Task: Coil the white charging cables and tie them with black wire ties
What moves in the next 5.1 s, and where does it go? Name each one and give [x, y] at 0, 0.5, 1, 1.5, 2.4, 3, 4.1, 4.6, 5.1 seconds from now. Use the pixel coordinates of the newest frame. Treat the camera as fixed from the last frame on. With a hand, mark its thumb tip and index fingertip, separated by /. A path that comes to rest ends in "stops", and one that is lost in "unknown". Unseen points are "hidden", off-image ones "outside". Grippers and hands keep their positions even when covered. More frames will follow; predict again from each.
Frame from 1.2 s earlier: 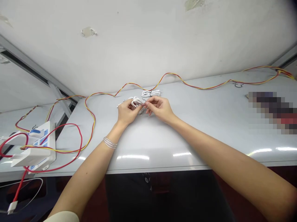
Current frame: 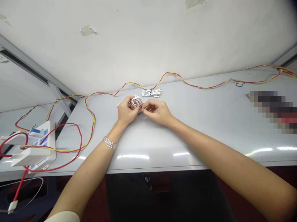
white charging cable: [136, 102] [139, 102] [142, 104] [141, 104] [142, 104] [142, 103] [140, 103] [143, 107] [146, 102]
black wire tie: [141, 107] [142, 106] [144, 104] [141, 102] [141, 104] [142, 102] [142, 104] [140, 98] [149, 90]
left hand: [141, 106]/[137, 101] [143, 108]/[139, 100] [144, 106]/[141, 99] [136, 100]/[138, 99] [137, 99]/[138, 99] [138, 101]/[140, 101] [140, 101]/[138, 102] unknown
right hand: [143, 111]/[143, 110] [143, 109]/[145, 108] [145, 104]/[149, 104] [145, 105]/[146, 105] [143, 103]/[149, 104] [144, 103]/[148, 104] [144, 107]/[148, 113] [148, 99]/[148, 104] [154, 88]/[153, 94]

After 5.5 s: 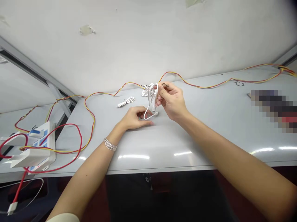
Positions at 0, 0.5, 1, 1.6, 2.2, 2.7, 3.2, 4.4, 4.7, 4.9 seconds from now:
white charging cable: [151, 101] [143, 101] [139, 100] [133, 103] [136, 105] [136, 104] [136, 103] [142, 108] stops
black wire tie: [160, 86] [145, 93] [147, 98] [148, 107] [151, 107] [151, 106] [151, 106] hidden hidden hidden
left hand: [153, 122]/[152, 116] [134, 99]/[135, 100] [143, 103]/[135, 99] [137, 98]/[129, 98] [140, 102]/[134, 99] unknown
right hand: [158, 84]/[156, 89] [150, 93]/[150, 99] [147, 96]/[149, 101] [149, 106]/[152, 110] [150, 102]/[154, 109] [124, 147]/[117, 141] [125, 143]/[121, 136] [145, 101]/[145, 103] stops

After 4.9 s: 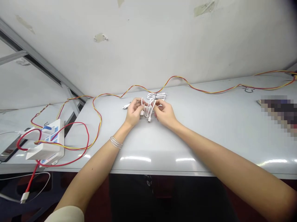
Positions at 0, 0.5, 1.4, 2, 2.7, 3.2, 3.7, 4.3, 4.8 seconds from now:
left hand: [146, 104]/[144, 103] [152, 108]/[150, 106] [149, 104]/[144, 103] [149, 105]/[144, 103] [144, 102]/[143, 102] [149, 105]/[149, 104] [154, 112]/[152, 109] [151, 108]/[151, 108] [149, 105]/[149, 108]
right hand: [151, 104]/[151, 106] [155, 105]/[149, 107] [150, 107]/[149, 110] [151, 106]/[149, 106] [148, 107]/[146, 108] [150, 108]/[149, 107] [153, 113]/[149, 103] [151, 109]/[147, 105] [149, 110]/[145, 103]

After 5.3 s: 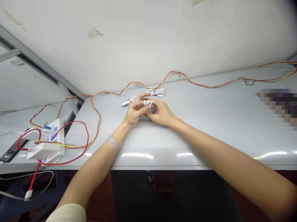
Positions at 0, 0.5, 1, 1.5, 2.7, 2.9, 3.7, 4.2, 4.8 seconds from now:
left hand: [151, 107]/[151, 107] [150, 106]/[149, 109] [147, 103]/[146, 106] [147, 101]/[147, 104] [154, 109]/[152, 105] [154, 108]/[153, 108] [152, 104]/[150, 107] [150, 103]/[147, 109] [153, 106]/[152, 110]
right hand: [144, 111]/[144, 108] [153, 110]/[147, 106] [155, 109]/[152, 105] [155, 109]/[151, 103] [150, 111]/[153, 113] [151, 111]/[150, 114] [149, 112]/[150, 117] stops

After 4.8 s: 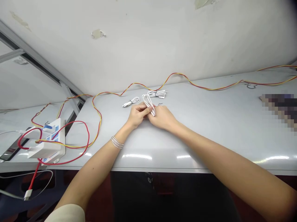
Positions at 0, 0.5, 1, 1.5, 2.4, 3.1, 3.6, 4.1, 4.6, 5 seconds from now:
white charging cable: [149, 105] [134, 99] [133, 98] [140, 99] [145, 101] [144, 103] [145, 105] [146, 106] [151, 109] [152, 109]
black wire tie: [160, 105] [155, 108] [153, 108] [148, 103] [147, 105] [145, 106] [144, 107] [145, 109] [147, 108] [149, 109]
left hand: [154, 107]/[154, 111] [137, 96]/[138, 100] [136, 98]/[137, 100] [142, 101]/[143, 103] [145, 99]/[147, 107] [143, 96]/[147, 107] [144, 99]/[146, 112] [146, 102]/[147, 114] [151, 108]/[147, 117] [151, 112]/[150, 119]
right hand: [149, 113]/[150, 117] [157, 108]/[155, 101] [161, 107]/[156, 106] [154, 103]/[149, 100] [152, 105]/[150, 105] [150, 108]/[151, 110] [150, 109]/[149, 110] [152, 109]/[150, 110] [155, 98]/[152, 99] [146, 109]/[148, 109]

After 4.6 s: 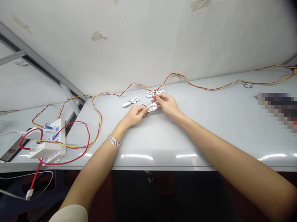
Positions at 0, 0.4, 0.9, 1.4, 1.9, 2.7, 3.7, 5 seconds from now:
white charging cable: [150, 109] [152, 109] [152, 109] [145, 105] stops
left hand: [150, 108]/[147, 116] [150, 112]/[150, 119] [152, 107]/[150, 117] [146, 101]/[142, 111] [145, 101]/[141, 112] [145, 102]/[144, 110] [148, 101]/[144, 104] [149, 103]/[147, 108]
right hand: [154, 98]/[151, 99] [145, 109]/[147, 109] [153, 109]/[154, 109] [147, 110]/[142, 104] [144, 110]/[143, 108] [145, 109]/[148, 110] [147, 107]/[150, 108] [151, 108]/[147, 107]

